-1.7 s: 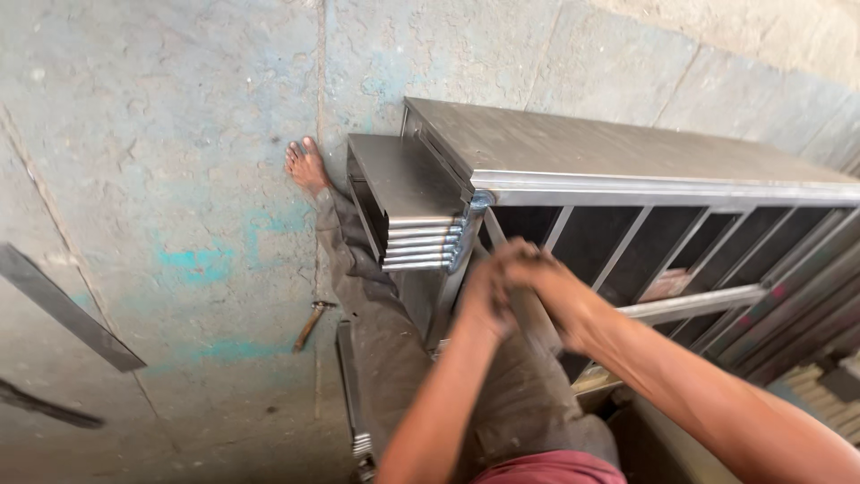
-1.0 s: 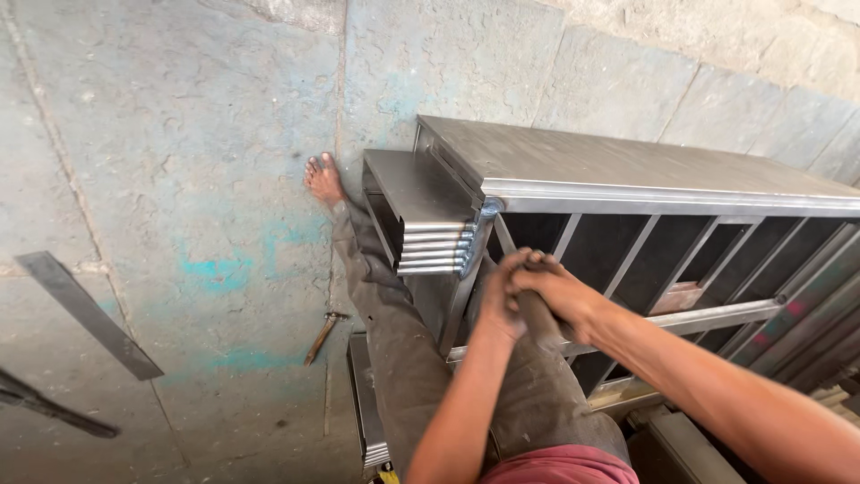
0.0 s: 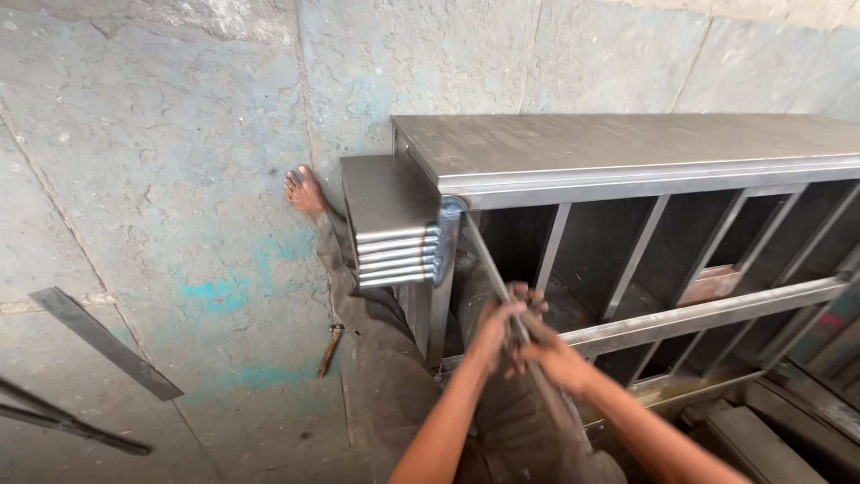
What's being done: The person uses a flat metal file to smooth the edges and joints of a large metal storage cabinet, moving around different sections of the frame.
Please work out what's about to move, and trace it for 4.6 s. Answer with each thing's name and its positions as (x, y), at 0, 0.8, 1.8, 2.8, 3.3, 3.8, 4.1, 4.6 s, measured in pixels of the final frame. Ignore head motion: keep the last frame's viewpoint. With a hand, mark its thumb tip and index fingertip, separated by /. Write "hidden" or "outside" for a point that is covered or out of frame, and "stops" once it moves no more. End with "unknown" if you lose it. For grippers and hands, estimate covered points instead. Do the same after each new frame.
flat metal file with wooden handle: (519, 320) (489, 342) (498, 326) (456, 261) (463, 316) (495, 356) (477, 329) (452, 325)
left hand: (518, 304)/(521, 286) (506, 289)/(504, 291) (519, 298)/(517, 302) (487, 260)/(486, 258) (491, 303)/(492, 301) (533, 333)/(537, 338) (517, 316)/(516, 321) (489, 297)/(487, 301)
right hand: (515, 352)/(508, 312) (503, 354)/(498, 300) (511, 357)/(504, 313) (481, 269)/(484, 225) (488, 364)/(489, 311) (524, 398)/(514, 343) (510, 377)/(508, 326) (487, 369)/(480, 310)

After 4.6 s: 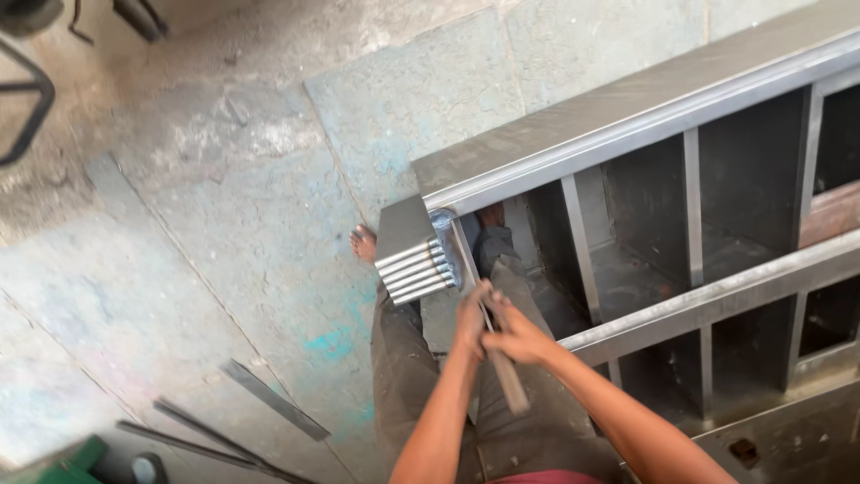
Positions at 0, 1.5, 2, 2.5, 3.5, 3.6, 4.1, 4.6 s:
flat metal file with wooden handle: (486, 313) (620, 242) stops
left hand: (485, 275)/(488, 279) (581, 26)/(557, 29) outside outside (842, 101)/(838, 90) (837, 98)/(833, 87) (833, 96)/(830, 85) (829, 96)/(829, 87)
right hand: (483, 335)/(474, 287) (648, 264)/(653, 264) (570, 301)/(549, 298) (683, 194)/(656, 189) (692, 192)/(676, 184) (700, 194)/(682, 189) (695, 254)/(679, 244) (704, 250)/(691, 249)

